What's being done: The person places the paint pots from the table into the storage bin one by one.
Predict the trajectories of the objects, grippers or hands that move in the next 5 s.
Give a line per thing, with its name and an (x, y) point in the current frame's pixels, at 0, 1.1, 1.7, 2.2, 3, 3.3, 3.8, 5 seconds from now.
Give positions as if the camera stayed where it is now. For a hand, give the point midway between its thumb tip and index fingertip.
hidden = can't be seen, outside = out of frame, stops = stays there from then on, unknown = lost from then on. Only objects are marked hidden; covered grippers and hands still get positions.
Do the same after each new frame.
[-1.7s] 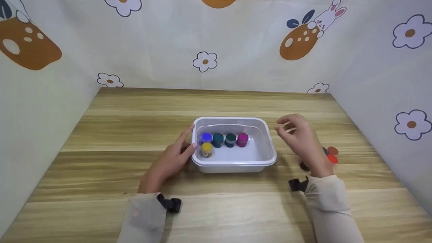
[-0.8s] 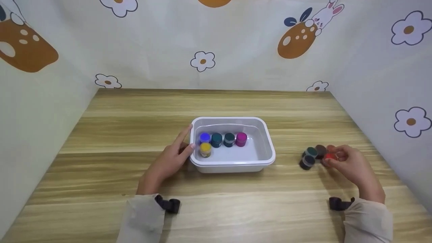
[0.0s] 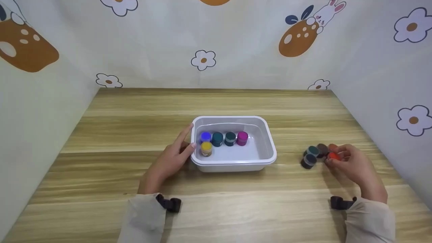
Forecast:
bright red paint pot: (332, 158) (246, 137) (221, 149) stops
right hand: (328, 159) (243, 140) (217, 151) (215, 152) (266, 132) (308, 131) (329, 140) (329, 150)

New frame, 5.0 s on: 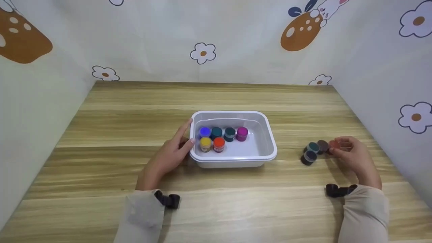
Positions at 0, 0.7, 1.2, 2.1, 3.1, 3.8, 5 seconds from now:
rust orange paint pot: (333, 146) (336, 140) (301, 122) (236, 138) (231, 143) stops
right hand: (329, 147) (334, 139) (299, 122) (233, 142) (228, 146) (277, 125) (319, 146)

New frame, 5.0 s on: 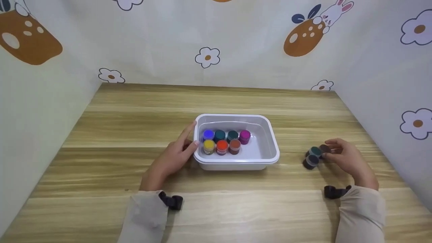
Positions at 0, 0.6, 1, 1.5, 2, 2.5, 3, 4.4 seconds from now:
dark brown paint pot: (324, 150) (324, 150) (327, 149) (324, 136) (284, 128) (256, 134) (248, 141) (246, 146)
right hand: (321, 151) (321, 152) (324, 150) (324, 136) (282, 129) (254, 136) (246, 146) (301, 129)

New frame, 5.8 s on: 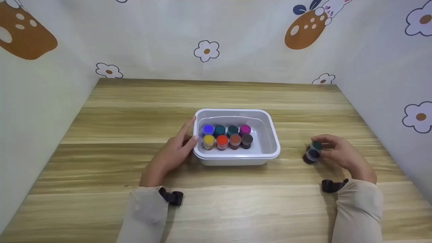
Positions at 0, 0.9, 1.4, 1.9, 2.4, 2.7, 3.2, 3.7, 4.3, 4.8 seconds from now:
dark green paint pot: (315, 146) (313, 128) (264, 121) (218, 140) (211, 148) stops
black paint pot: (311, 156) (311, 156) (311, 156) (311, 156) (311, 156) (311, 156) (311, 156) (311, 156) (311, 156) (309, 144)
right hand: (313, 148) (310, 127) (260, 123) (213, 143) (207, 152) (208, 151) (260, 127) (308, 143) (307, 155) (305, 143)

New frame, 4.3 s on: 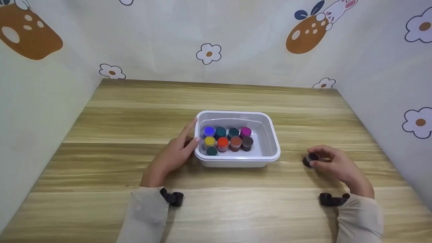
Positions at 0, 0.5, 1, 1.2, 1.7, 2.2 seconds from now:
black paint pot: (311, 159) (309, 147) (269, 135) (247, 139) (227, 146) (225, 149)
right hand: (307, 159) (305, 147) (267, 134) (244, 140) (223, 148) (221, 153)

